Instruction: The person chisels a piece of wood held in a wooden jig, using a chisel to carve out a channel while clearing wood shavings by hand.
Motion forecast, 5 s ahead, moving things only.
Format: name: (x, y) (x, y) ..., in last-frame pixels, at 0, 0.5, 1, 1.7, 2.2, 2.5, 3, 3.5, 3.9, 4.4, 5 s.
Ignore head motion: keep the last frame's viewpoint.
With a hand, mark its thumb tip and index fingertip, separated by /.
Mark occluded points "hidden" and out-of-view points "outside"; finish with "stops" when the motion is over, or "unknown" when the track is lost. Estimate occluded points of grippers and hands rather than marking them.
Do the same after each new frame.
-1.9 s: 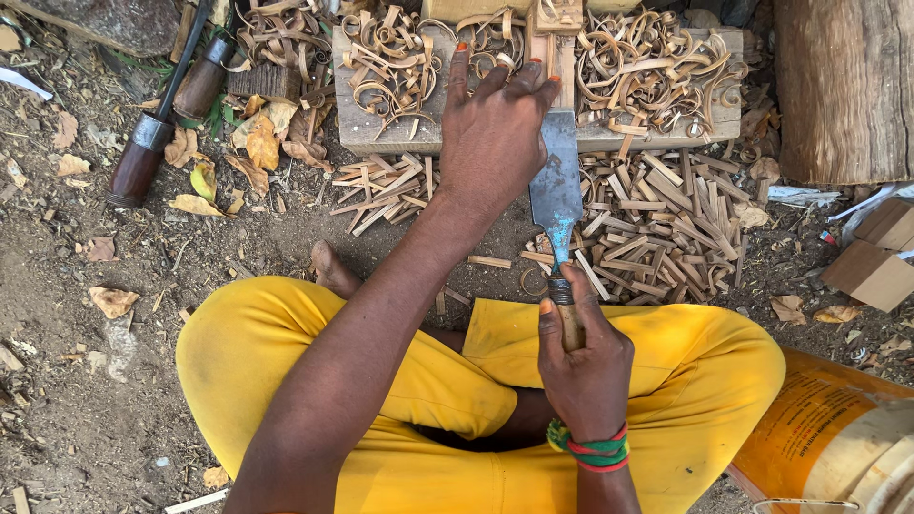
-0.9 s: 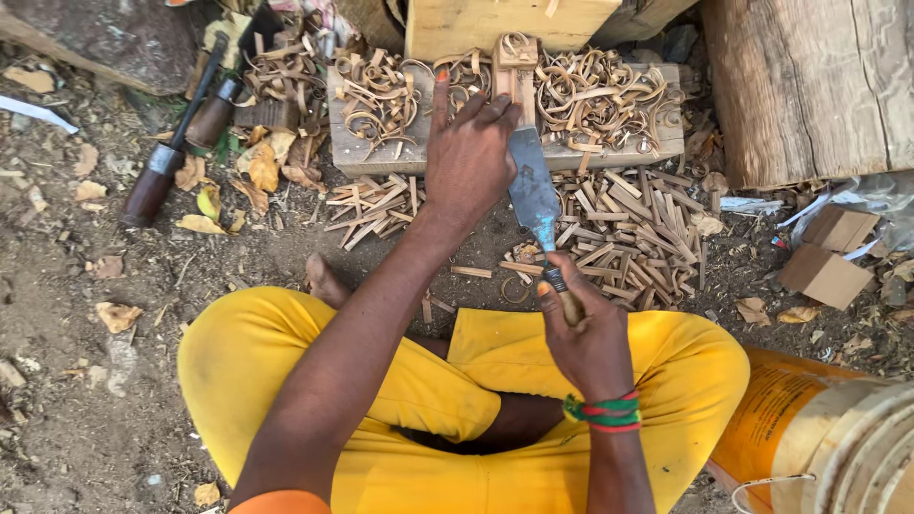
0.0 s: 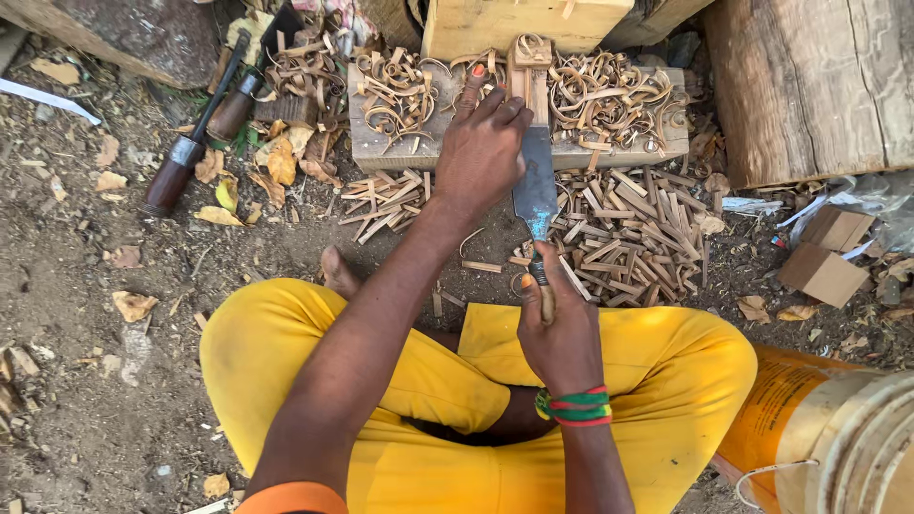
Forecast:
wide chisel with blue neck and wooden handle: (538, 224) (537, 230) (526, 176) (578, 224) (557, 228) (558, 228) (551, 226) (555, 229) (557, 230) (545, 208) (562, 192)
left hand: (506, 145)/(525, 105) (591, 217)/(632, 210) (569, 170)/(609, 165) (493, 125)/(524, 98) (508, 154)/(534, 124) (503, 155)/(536, 119) (503, 150)/(535, 117) (508, 153)/(536, 116) (543, 193)/(551, 168) (543, 179)/(550, 143) (489, 154)/(520, 118)
right hand: (531, 290)/(541, 246) (529, 292)/(543, 252) (513, 229)/(530, 188) (562, 291)/(583, 250) (551, 288)/(568, 253) (552, 289)/(569, 251) (542, 288)/(562, 252) (551, 295)/(567, 260) (550, 296)/(565, 257) (532, 269)/(549, 226) (554, 244)/(559, 212)

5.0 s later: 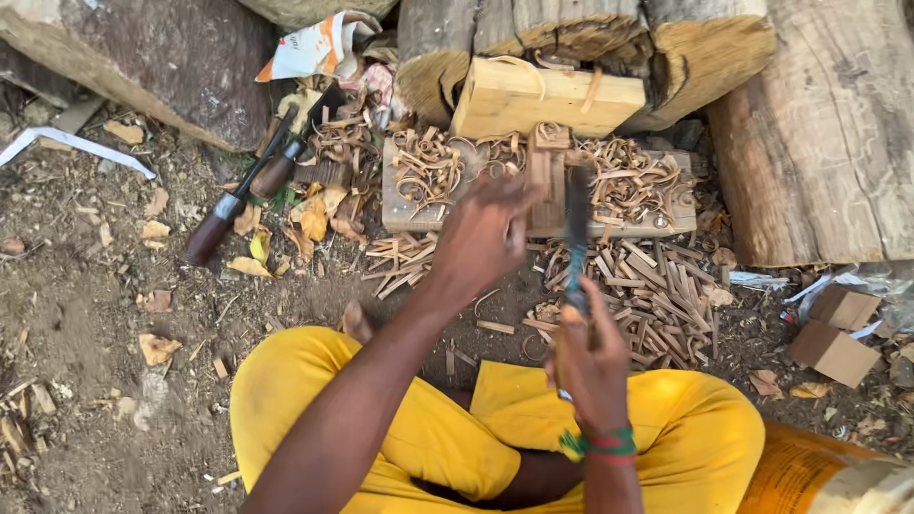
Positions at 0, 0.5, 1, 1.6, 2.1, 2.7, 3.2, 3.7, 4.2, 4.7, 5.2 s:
wide chisel with blue neck and wooden handle: (576, 263) (598, 316) (580, 316) (578, 315) (581, 311) (564, 300) (564, 285) (563, 312) (566, 302) stops
left hand: (507, 223)/(538, 192) (523, 218)/(554, 192) (533, 213)/(539, 199) (530, 215)/(539, 195) (531, 209)/(540, 183) (509, 210)/(539, 182) (507, 220)/(545, 184) (503, 214)/(548, 192) (505, 213)/(545, 190) (511, 215)/(545, 189) (511, 220)/(544, 190)
right hand: (567, 312)/(573, 281) (584, 373)/(595, 343) (568, 373)/(581, 342) (566, 373)/(579, 341) (563, 376)/(583, 338) (558, 362)/(573, 328) (556, 349)/(568, 308) (558, 375)/(573, 339) (565, 366)/(575, 330) stops

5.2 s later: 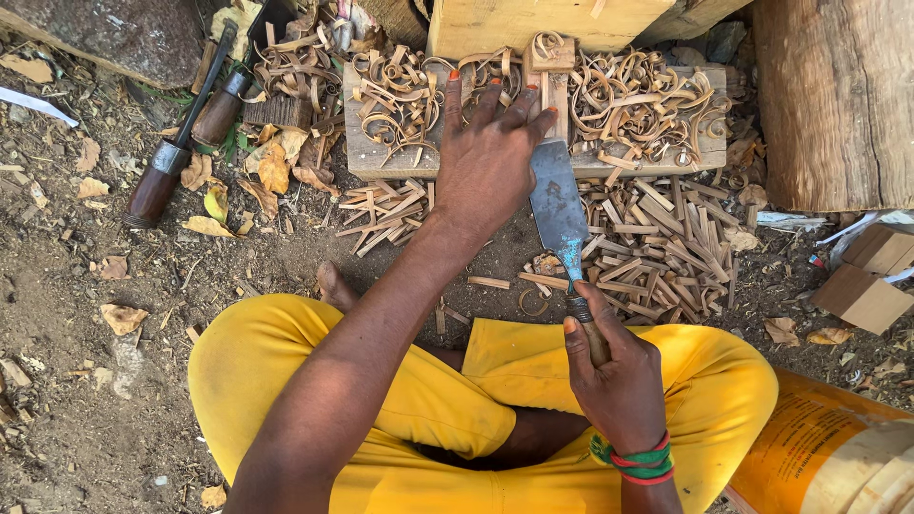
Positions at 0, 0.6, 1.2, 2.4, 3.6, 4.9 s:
wide chisel with blue neck and wooden handle: (570, 251) (571, 250) (571, 252) (570, 252) (547, 233) (589, 252)
left hand: (507, 156)/(546, 117) (508, 156)/(546, 119) (508, 160)/(547, 119) (510, 156)/(546, 118) (545, 217)/(544, 184) (648, 412)/(698, 400)
right hand: (569, 321)/(579, 283) (570, 321)/(583, 282) (572, 321)/(584, 284) (573, 321)/(582, 285) (539, 306)/(553, 266) (569, 316)/(581, 286)

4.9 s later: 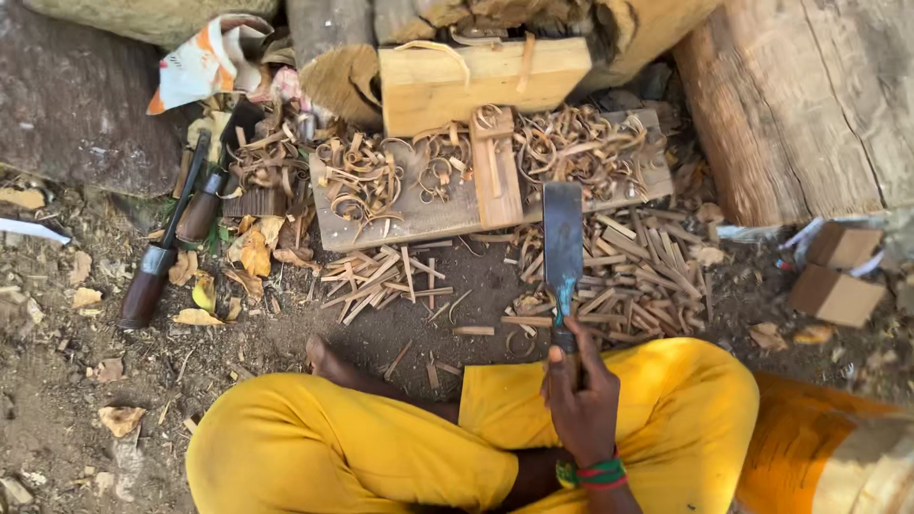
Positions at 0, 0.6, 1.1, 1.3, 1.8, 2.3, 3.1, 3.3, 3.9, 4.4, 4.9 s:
wide chisel with blue neck and wooden handle: (563, 287) (567, 294) (569, 295) (570, 286) (547, 304) (541, 300) (528, 268) (521, 239) (565, 285) (529, 272) (516, 236)
left hand: (628, 443)/(670, 427) (636, 444)/(658, 430) (636, 452)/(647, 442) (582, 346)/(589, 335) (462, 215)/(502, 177) (457, 208)/(501, 175) (507, 256)/(504, 216) (506, 224)/(502, 181) (468, 187)/(493, 151) (509, 245)/(510, 218) (499, 208)/(506, 198)
right hand: (553, 352)/(561, 320) (556, 361)/(568, 329) (559, 359)/(570, 328) (549, 354)/(561, 319) (543, 376)/(557, 334) (541, 370)/(556, 329) (523, 343)/(532, 291) (514, 315)/(519, 267) (567, 358)/(579, 310) (525, 344)/(532, 294) (508, 299)/(516, 251)

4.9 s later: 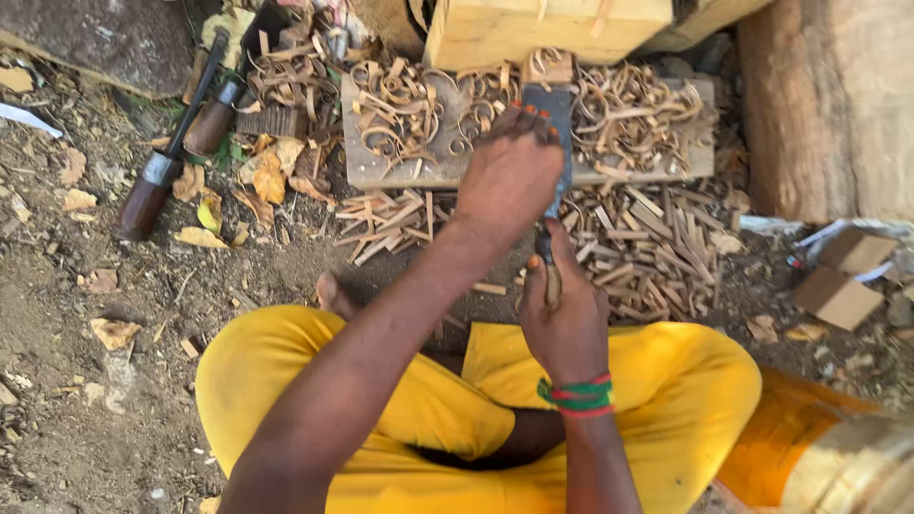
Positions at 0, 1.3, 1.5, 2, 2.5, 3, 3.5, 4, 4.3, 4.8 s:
wide chisel with blue neck and wooden handle: (550, 198) (576, 261) (569, 266) (559, 262) (556, 251) (552, 197) (571, 273) (564, 261) (567, 258) (548, 199)
left hand: (533, 167)/(541, 157) (508, 152)/(536, 130) (494, 152)/(537, 125) (503, 163)/(536, 124) (542, 221)/(543, 179) (517, 163)/(539, 132) (515, 164)/(539, 127) (507, 152)/(531, 127) (548, 212)/(552, 181) (543, 165)/(553, 135)
right hand: (535, 262)/(552, 214) (560, 327)/(581, 287) (555, 330)/(575, 291) (546, 333)/(566, 287) (542, 321)/(563, 269) (537, 265)/(552, 223) (561, 339)/(581, 300) (553, 328)/(571, 287) (553, 327)/(569, 283) (534, 271)/(552, 222)

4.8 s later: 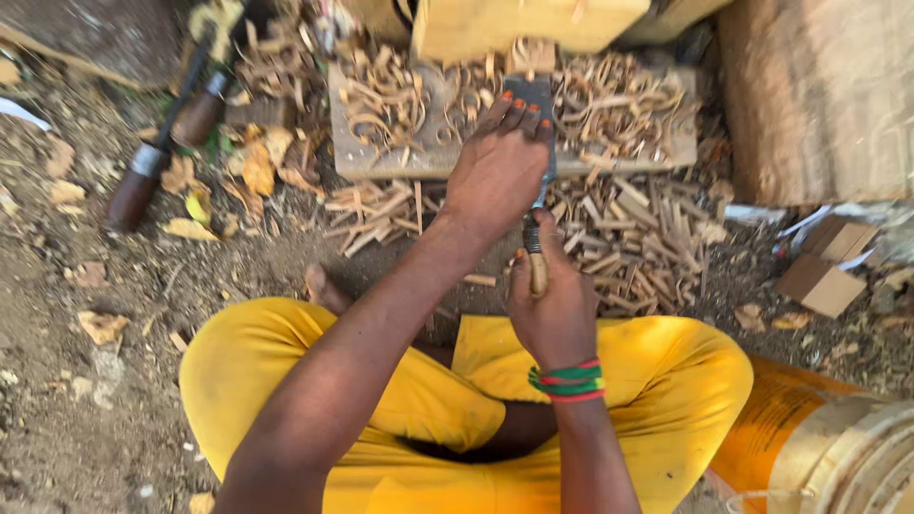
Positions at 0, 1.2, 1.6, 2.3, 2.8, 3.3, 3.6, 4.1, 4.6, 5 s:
wide chisel with blue neck and wooden handle: (536, 188) (570, 261) (564, 257) (582, 266) (724, 323) (721, 291) (717, 291) (718, 290) (712, 281) (707, 281)
thin pale wood strip: hidden (525, 110) (474, 184) hidden hidden hidden hidden hidden hidden hidden
left hand: (530, 156)/(540, 127) (517, 106)/(516, 60) (482, 181)/(494, 143) (365, 192)/(388, 169) (452, 220)/(454, 210) (509, 279)/(514, 270) (541, 275)/(558, 269) (576, 279)/(580, 271) (518, 153)/(524, 67) (512, 114)/(509, 79)
right hand: (522, 260)/(539, 211) (556, 319)/(573, 286) (551, 313)/(567, 279) (571, 316)/(582, 281) (676, 376)/(724, 338) (688, 346)/(708, 311) (685, 345)/(705, 311) (686, 339)/(705, 307) stops

